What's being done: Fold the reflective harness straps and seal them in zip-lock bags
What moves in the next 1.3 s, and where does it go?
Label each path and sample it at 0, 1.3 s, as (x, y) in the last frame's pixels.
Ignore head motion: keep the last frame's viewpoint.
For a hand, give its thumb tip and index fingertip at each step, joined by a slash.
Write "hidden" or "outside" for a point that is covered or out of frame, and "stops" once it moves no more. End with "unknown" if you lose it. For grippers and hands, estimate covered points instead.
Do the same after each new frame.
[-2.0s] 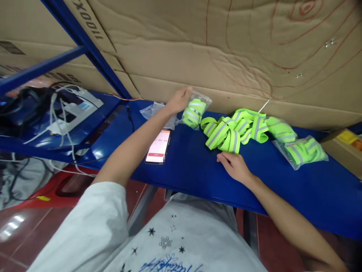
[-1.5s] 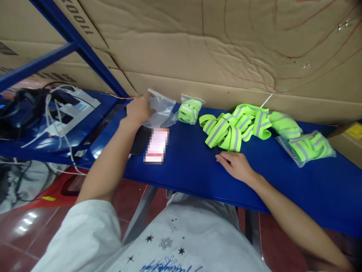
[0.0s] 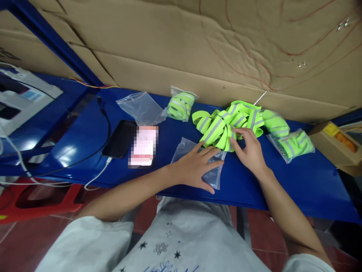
clear zip-lock bag: (199, 163) (205, 183)
neon green reflective harness with black buckle: (217, 128) (236, 142)
left hand: (215, 194)/(225, 162) (226, 168)/(226, 140)
right hand: (232, 139)/(232, 131) (238, 159)/(236, 166)

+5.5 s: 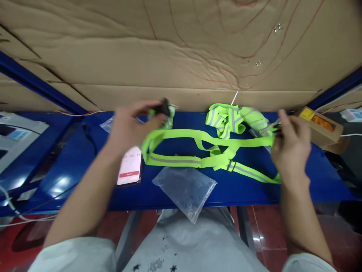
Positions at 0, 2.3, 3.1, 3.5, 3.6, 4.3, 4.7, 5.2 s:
neon green reflective harness with black buckle: (210, 152) (200, 143) (214, 137) (214, 135) (214, 135) (214, 132) (210, 129) (207, 139)
right hand: (280, 136)/(284, 111) (225, 129)/(205, 133) (227, 105)/(222, 114) (235, 92)/(225, 105) (230, 99)/(221, 109) (228, 101)/(217, 113) (224, 99)/(216, 112) (201, 126)/(190, 131)

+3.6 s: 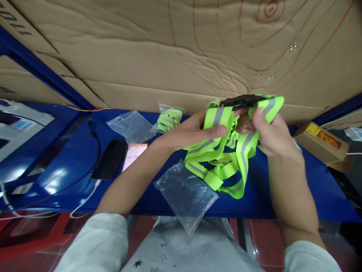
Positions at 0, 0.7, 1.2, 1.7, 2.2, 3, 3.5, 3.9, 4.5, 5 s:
neon green reflective harness with black buckle: (227, 145) (226, 142) (224, 139) (218, 148) (211, 140) (221, 146) (221, 148) (220, 146) (221, 143) (217, 146)
left hand: (233, 131)/(237, 119) (239, 152)/(239, 143) (236, 147)/(233, 132) (233, 161)/(233, 144) (235, 138)/(222, 131) (231, 142)/(234, 119) (237, 133)/(233, 122) (233, 129)/(236, 115) (234, 127)/(230, 122) (226, 126)/(225, 117)
right hand: (249, 111)/(236, 119) (246, 113)/(231, 122) (242, 111)/(231, 122) (215, 135)/(201, 138) (209, 157)/(213, 99) (239, 105)/(238, 105) (239, 103)/(239, 110) (246, 99)/(239, 108) (242, 107)/(233, 118) (227, 113)/(224, 118)

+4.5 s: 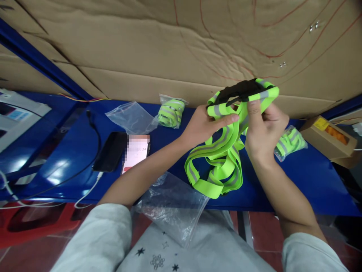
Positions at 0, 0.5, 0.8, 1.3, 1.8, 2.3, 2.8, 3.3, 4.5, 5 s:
neon green reflective harness with black buckle: (227, 136) (222, 140) (221, 139) (224, 139) (229, 133) (231, 130) (236, 133) (228, 144) (233, 116) (233, 109)
left hand: (243, 119)/(238, 114) (234, 118)/(232, 109) (236, 119)/(233, 109) (239, 124)/(239, 112) (236, 133)/(242, 121) (226, 108)/(244, 82) (251, 131)/(257, 130) (247, 129)/(251, 131) (242, 119)/(250, 121) (242, 98)/(254, 104)
right hand: (254, 96)/(242, 110) (235, 104)/(231, 110) (238, 112)/(235, 112) (242, 109)/(241, 104) (251, 101)/(251, 96) (251, 111)/(256, 96) (248, 108)/(250, 99) (256, 120)/(242, 107) (238, 102)/(248, 69) (251, 96)/(239, 80)

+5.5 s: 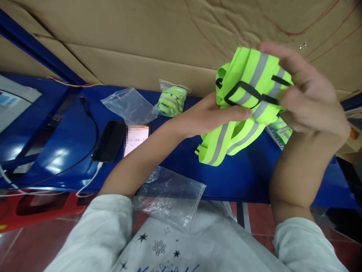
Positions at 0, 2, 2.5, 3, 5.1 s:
neon green reflective harness with black buckle: (248, 98) (197, 64) (193, 61) (227, 103) (242, 82)
left hand: (250, 111)/(256, 106) (214, 51)/(219, 44) (189, 27)/(218, 33) (247, 104)/(249, 95) (241, 112)/(243, 107)
right hand: (284, 106)/(258, 63) (214, 125)/(222, 122) (211, 145)/(211, 141) (229, 93)/(236, 81) (236, 89)/(262, 42)

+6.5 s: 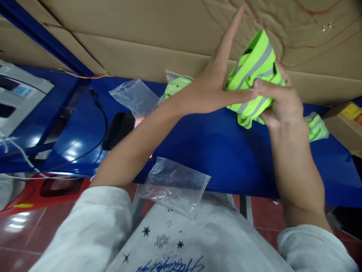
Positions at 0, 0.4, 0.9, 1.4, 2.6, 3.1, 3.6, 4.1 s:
clear zip-lock bag: (174, 187) (176, 183) (200, 152) (204, 140) (208, 134) (200, 131) (194, 131) (203, 136)
neon green reflective harness with black buckle: (255, 78) (249, 126) (254, 139) (251, 142) (238, 158) (242, 152) (235, 145) (234, 148)
left hand: (259, 87)/(254, 6) (191, 216)/(206, 181) (218, 163)/(220, 142) (216, 145)/(223, 134) (209, 132)/(219, 124) (221, 159)/(231, 144) (220, 158)/(224, 129) (222, 161)/(241, 132)
right hand: (250, 85)/(256, 66) (245, 132)/(251, 114) (254, 146)/(253, 125) (254, 146)/(248, 129) (238, 173)/(229, 150) (237, 152)/(234, 142) (228, 144)/(239, 128) (226, 150)/(238, 130)

